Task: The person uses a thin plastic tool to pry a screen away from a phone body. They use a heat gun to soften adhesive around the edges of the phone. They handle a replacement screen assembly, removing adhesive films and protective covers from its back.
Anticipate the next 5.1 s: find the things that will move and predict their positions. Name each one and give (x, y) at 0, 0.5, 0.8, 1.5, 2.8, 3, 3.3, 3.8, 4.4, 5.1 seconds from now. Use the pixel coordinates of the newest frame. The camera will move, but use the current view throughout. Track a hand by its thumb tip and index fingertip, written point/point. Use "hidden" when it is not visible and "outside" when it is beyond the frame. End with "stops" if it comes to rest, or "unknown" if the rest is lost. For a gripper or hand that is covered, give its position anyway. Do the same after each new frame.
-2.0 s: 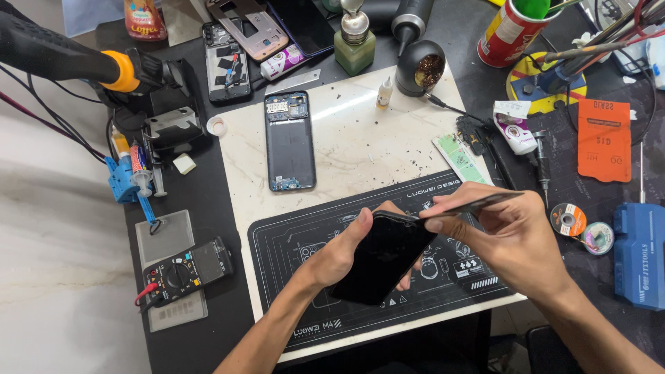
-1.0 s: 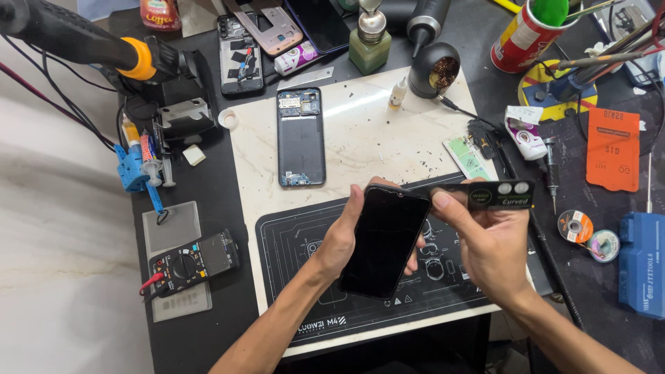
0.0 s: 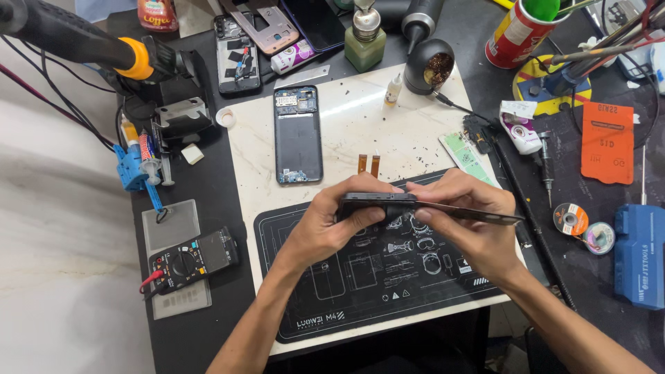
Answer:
black phone screen: (376, 208) (385, 213) (391, 212) (397, 214) (376, 198) (388, 201) (390, 205) (390, 207) (396, 210) (402, 214)
black phone body frame: (376, 198) (379, 199) (383, 200) (396, 206) (387, 180) (399, 180) (401, 182) (402, 184) (405, 187) (410, 188)
thin pry tool with black label: (471, 213) (462, 226) (461, 229) (436, 239) (491, 214) (490, 208) stops
left hand: (385, 218)/(395, 196) (373, 207)/(389, 196) (377, 207)/(394, 196) (375, 210)/(392, 197) (405, 218)/(353, 158) (408, 229)/(375, 161) (403, 231)/(375, 164) (402, 231)/(375, 165) (409, 232)/(384, 171) (418, 238)/(392, 175)
right hand: (422, 214)/(422, 199) (410, 212)/(416, 204) (410, 217)/(416, 210) (397, 229)/(402, 221) (436, 210)/(434, 193) (438, 206)/(436, 190) (432, 206)/(431, 192) (432, 211)/(430, 196) (431, 209)/(429, 193) (435, 203)/(435, 192)

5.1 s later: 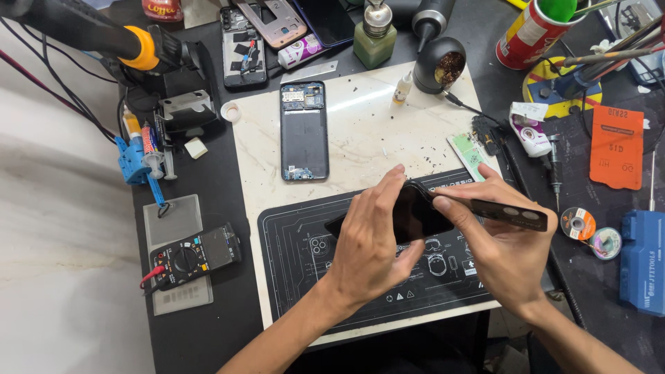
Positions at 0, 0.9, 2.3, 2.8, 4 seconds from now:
black phone screen: (407, 215) (416, 221) (420, 224) (426, 220) (366, 186)
thin pry tool with black label: (494, 211) (487, 201) (485, 202) (487, 179) (479, 192)
left hand: (423, 240)/(399, 176) (422, 245)/(409, 182) (418, 251)/(414, 185) (423, 249)/(419, 183) (317, 201)/(258, 135)
right hand: (442, 205)/(443, 195) (438, 204)/(437, 191) (438, 206)/(440, 193) (447, 198)/(443, 183) (442, 191)/(433, 175)

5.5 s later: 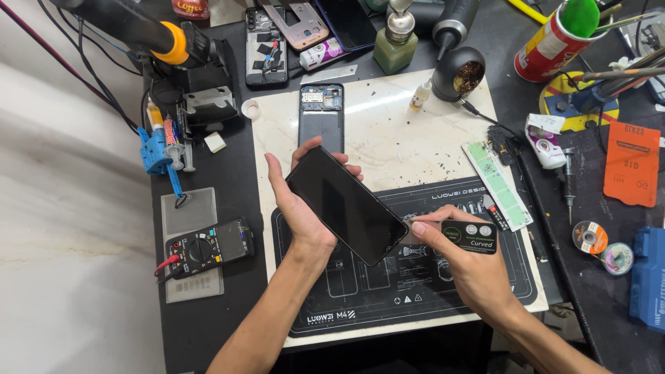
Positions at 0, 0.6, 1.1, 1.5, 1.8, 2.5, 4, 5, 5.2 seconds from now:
black phone screen: (346, 205) (349, 206) (358, 212) (359, 214) (368, 220) (380, 228) (352, 207) (351, 210) (351, 212)
thin pry tool with black label: (457, 235) (452, 239) (449, 237) (456, 229) (449, 230) (454, 223) (390, 168) (381, 184) (382, 182)
left hand: (264, 159)/(318, 142) (270, 155)/(327, 144) (286, 156)/(345, 150) (283, 160)/(332, 153) (298, 160)/(358, 160) (309, 162)/(364, 170) (277, 163)/(321, 156) (276, 175)/(326, 158) (275, 179)/(325, 160)
right hand: (420, 229)/(413, 228) (413, 236)/(409, 235) (410, 234)/(408, 233) (417, 223)/(414, 221) (409, 224)/(406, 224) (415, 217)/(410, 220) (386, 262)/(399, 204) (378, 264)/(395, 205) (375, 266)/(395, 204)

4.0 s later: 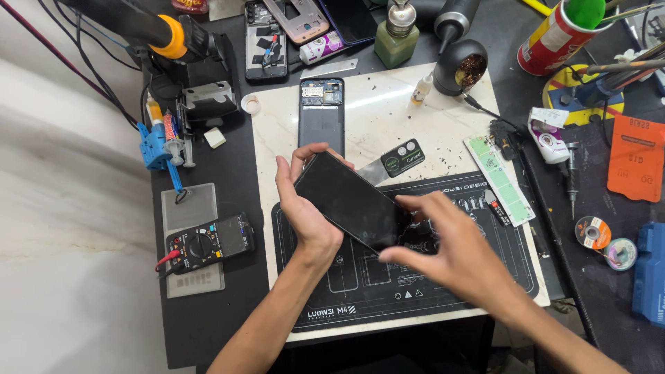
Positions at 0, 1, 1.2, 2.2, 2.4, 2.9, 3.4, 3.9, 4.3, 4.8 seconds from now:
black phone screen: (353, 203) (352, 206) (352, 208) (350, 209) (351, 209) (353, 206) (355, 201) (403, 209) (420, 217) (409, 217)
thin pry tool with black label: (392, 163) (382, 180) (383, 178) (384, 179) (384, 179) (388, 180) (390, 178) (418, 168) (420, 171) (418, 177)
left hand: (277, 159)/(322, 151) (276, 170)/(327, 154) (276, 174)/(326, 155) (277, 187)/(330, 157) (277, 187)/(329, 157) (279, 177)/(331, 155) (294, 157)/(329, 144) (381, 176)/(370, 156) (414, 260)/(425, 181) (384, 250)/(387, 178)
right hand: (387, 258)/(401, 200) (380, 261)/(396, 201) (376, 263)/(396, 200) (375, 261)/(397, 205) (375, 261)/(398, 206) (372, 260)/(395, 199) (374, 259)/(401, 198) (438, 249)/(435, 185) (444, 251)/(434, 183) (437, 253)/(436, 188)

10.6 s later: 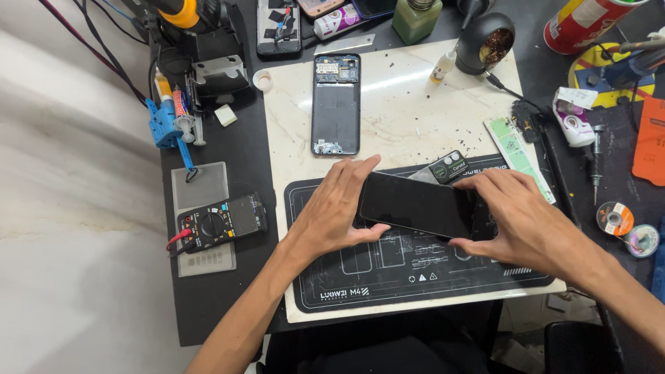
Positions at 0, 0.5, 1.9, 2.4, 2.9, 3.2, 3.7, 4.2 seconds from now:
black phone screen: (417, 205) (418, 202) (425, 193) (422, 205) (424, 212) (426, 212) (428, 212) (433, 201)
black phone body frame: (410, 210) (412, 211) (414, 224) (411, 213) (414, 206) (414, 206) (414, 207) (417, 226)
right hand: (453, 250)/(456, 182) (454, 246)/(453, 177) (464, 226)/(451, 159) (460, 245)/(464, 179) (455, 255)/(464, 189) (459, 257)/(474, 195) (464, 259)/(476, 199) (480, 240)/(476, 173)

